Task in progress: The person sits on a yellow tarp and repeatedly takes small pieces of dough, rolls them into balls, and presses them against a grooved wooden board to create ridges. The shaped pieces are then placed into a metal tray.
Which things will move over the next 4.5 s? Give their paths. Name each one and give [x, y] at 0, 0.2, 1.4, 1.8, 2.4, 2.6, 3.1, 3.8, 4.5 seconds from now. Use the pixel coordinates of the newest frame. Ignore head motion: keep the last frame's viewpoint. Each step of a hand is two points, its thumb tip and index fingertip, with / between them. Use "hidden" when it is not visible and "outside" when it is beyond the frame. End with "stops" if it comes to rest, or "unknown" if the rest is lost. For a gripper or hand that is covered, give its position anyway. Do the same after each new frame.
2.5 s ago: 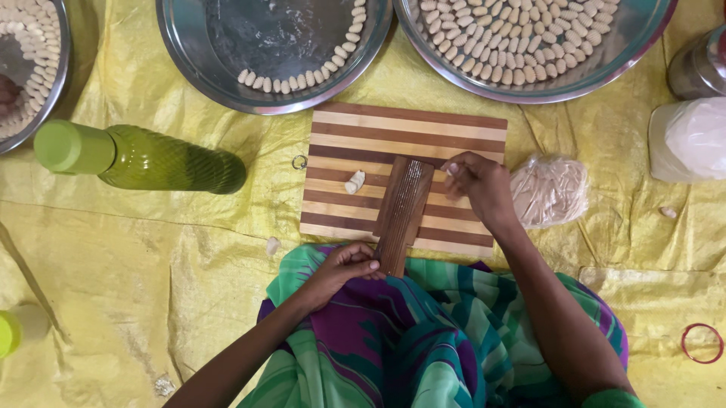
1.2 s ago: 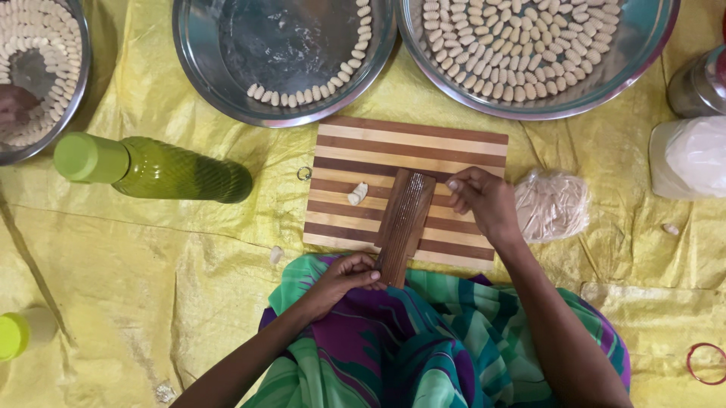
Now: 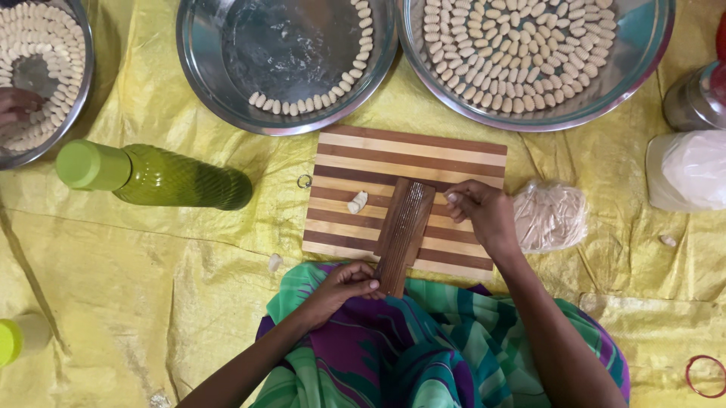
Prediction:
grooved wooden board: [404, 235] [404, 236] [403, 244] [397, 244] [395, 255] [392, 254] [392, 257] [396, 254] [397, 253]
small dough piece: [451, 197] [452, 197] [440, 201] [437, 207] [399, 244] [397, 245] [400, 236] [407, 217] [375, 162]
left hand: [375, 283]/[376, 282] [375, 283]/[377, 282] [379, 296]/[378, 292] [376, 286]/[372, 293] [379, 294]/[372, 299] [377, 295]/[368, 301] [377, 298]/[365, 304] [378, 296]/[368, 303] [379, 300]/[374, 303]
right hand: [451, 197]/[449, 193] [451, 198]/[448, 193] [439, 205]/[437, 197] [441, 207]/[440, 203] [393, 249]/[402, 236] [390, 251]/[400, 239] [397, 230]/[413, 213] [411, 227]/[420, 216] [382, 165]/[382, 157]

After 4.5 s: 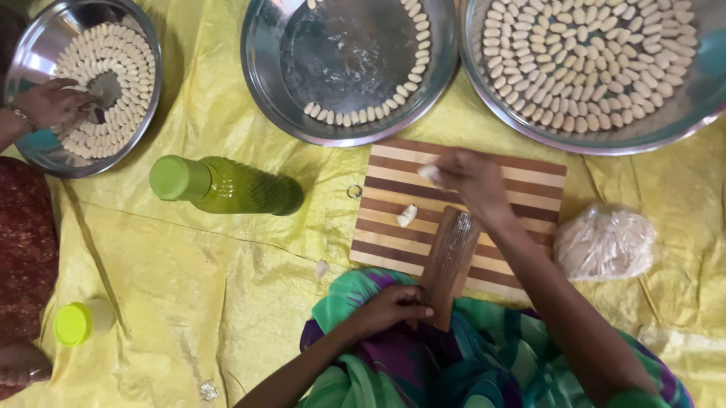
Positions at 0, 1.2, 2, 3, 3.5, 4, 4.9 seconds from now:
grooved wooden board: [449, 266] [451, 294] [448, 271] stops
steel tray with a single ring of dough pieces: [349, 51] [349, 51] [341, 52] [410, 65] [408, 77] stops
large steel tray filled with dough pieces: [599, 43] [599, 43] outside outside stops
small dough piece: [428, 172] hidden [360, 129] stops
small dough lump: [407, 215] [407, 215] [407, 215] [407, 215] [414, 230] [440, 271] [445, 260]
left hand: [430, 313]/[423, 315] [432, 332]/[426, 324] [293, 140]/[268, 129] [363, 153]/[336, 144] [403, 237]/[403, 220] [430, 259]/[429, 250] [447, 261]/[446, 254]
right hand: [435, 175]/[434, 166] [351, 87]/[337, 78] [445, 104]/[443, 71] [584, 163]/[574, 141] [528, 251]/[521, 240] [449, 275]/[443, 254] [464, 264]/[462, 257]

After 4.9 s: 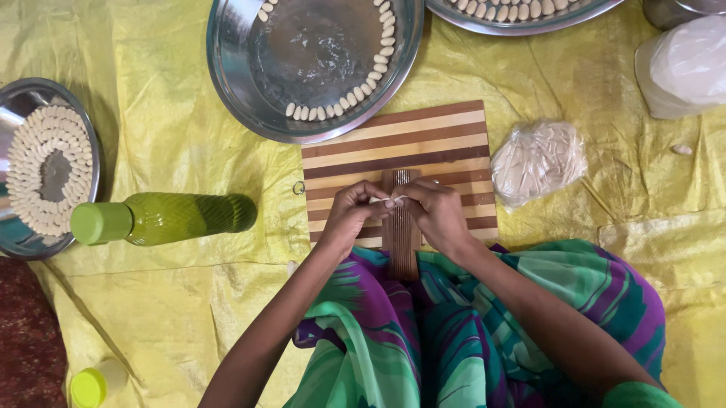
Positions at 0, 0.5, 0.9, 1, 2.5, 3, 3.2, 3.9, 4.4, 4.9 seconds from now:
grooved wooden board: [400, 224] [400, 224] [400, 224] [400, 224] [389, 216] stops
small dough lump: [380, 201] [379, 200] [349, 196] [342, 196] [334, 193] stops
left hand: [389, 205]/[387, 199] [388, 202]/[383, 199] [365, 198]/[360, 195] [346, 193]/[343, 186] [377, 263]/[376, 254] stops
right hand: [399, 200]/[396, 194] [395, 203]/[393, 196] [427, 167]/[420, 158] [433, 164]/[421, 150] [431, 167]/[432, 164] [432, 164]/[427, 159] [432, 163]/[432, 162] [435, 161]/[434, 162] [433, 160]/[427, 155] [429, 167]/[425, 162]

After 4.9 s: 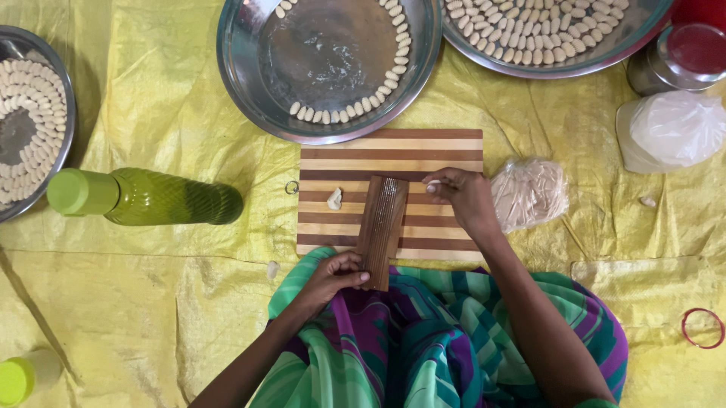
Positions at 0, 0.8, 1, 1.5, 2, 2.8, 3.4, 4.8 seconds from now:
grooved wooden board: [381, 231] [383, 231] [384, 232] [383, 231] [382, 231] [389, 240] [389, 253] [387, 250]
small dough piece: [433, 185] [435, 185] [436, 184] [436, 188] [434, 188] [412, 213] [383, 246] [373, 179]
left hand: [366, 275]/[365, 265] [366, 275]/[366, 264] [367, 275]/[367, 266] [366, 275]/[366, 264] [366, 275]/[366, 264] [370, 287]/[370, 272] [374, 299]/[370, 287] [370, 298]/[368, 287]
right hand: [430, 187]/[426, 182] [431, 188]/[434, 183] [433, 183]/[430, 180] [430, 190]/[436, 184] [438, 187]/[427, 184] [412, 216]/[414, 205] [382, 249]/[390, 237] [391, 178]/[386, 173]

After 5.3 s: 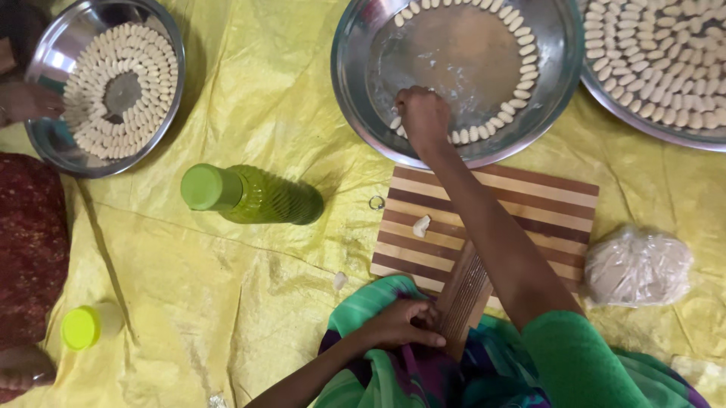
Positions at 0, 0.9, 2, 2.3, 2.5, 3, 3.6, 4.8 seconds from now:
grooved wooden board: [465, 296] [469, 291] [461, 279] stops
small dough lump: [421, 227] [424, 237] [522, 229] [530, 254] [514, 258] stops
small dough piece: [396, 121] [381, 124] stops
small dough piece: hidden hidden hidden hidden [554, 247] [567, 235] [561, 233] [561, 226]
left hand: [439, 345]/[435, 328] [445, 338]/[440, 324] [436, 323]/[435, 311] [436, 322]/[435, 309] [433, 322]/[433, 309] [432, 327]/[432, 312] stops
right hand: [400, 107]/[398, 106] [430, 236]/[421, 221] [535, 255]/[523, 226] [544, 253]/[536, 237] [533, 246]/[542, 236] [559, 237]/[557, 229] [563, 232]/[559, 231] [568, 229]/[554, 217]

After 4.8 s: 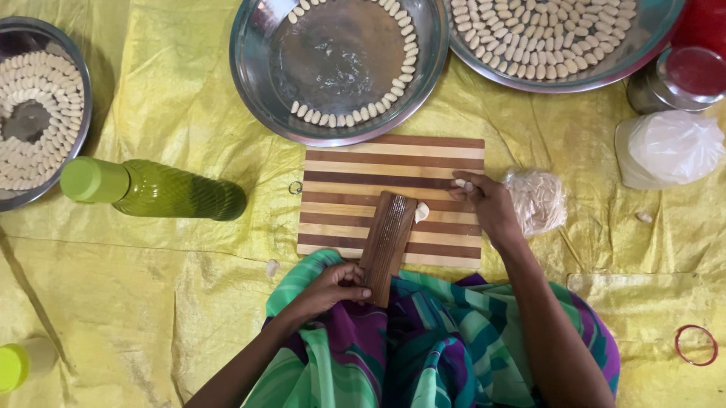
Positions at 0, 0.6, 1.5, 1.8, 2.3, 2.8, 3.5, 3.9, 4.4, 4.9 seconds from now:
small dough lump: [422, 212] [422, 212] [422, 212] [422, 212] [422, 212] [422, 212] [423, 220] [425, 213] [426, 205] [443, 197]
small dough piece: [461, 182] [461, 181] [434, 197] [437, 192] [438, 193] [442, 197] hidden hidden hidden hidden
right hand: [466, 184]/[454, 176] [461, 185]/[459, 193] [434, 198]/[437, 189] [441, 193]/[440, 188] [448, 200]/[438, 194] [456, 202]/[447, 196] [428, 217]/[427, 209] [426, 218]/[425, 214] [436, 210]/[432, 196] [426, 221]/[415, 206]

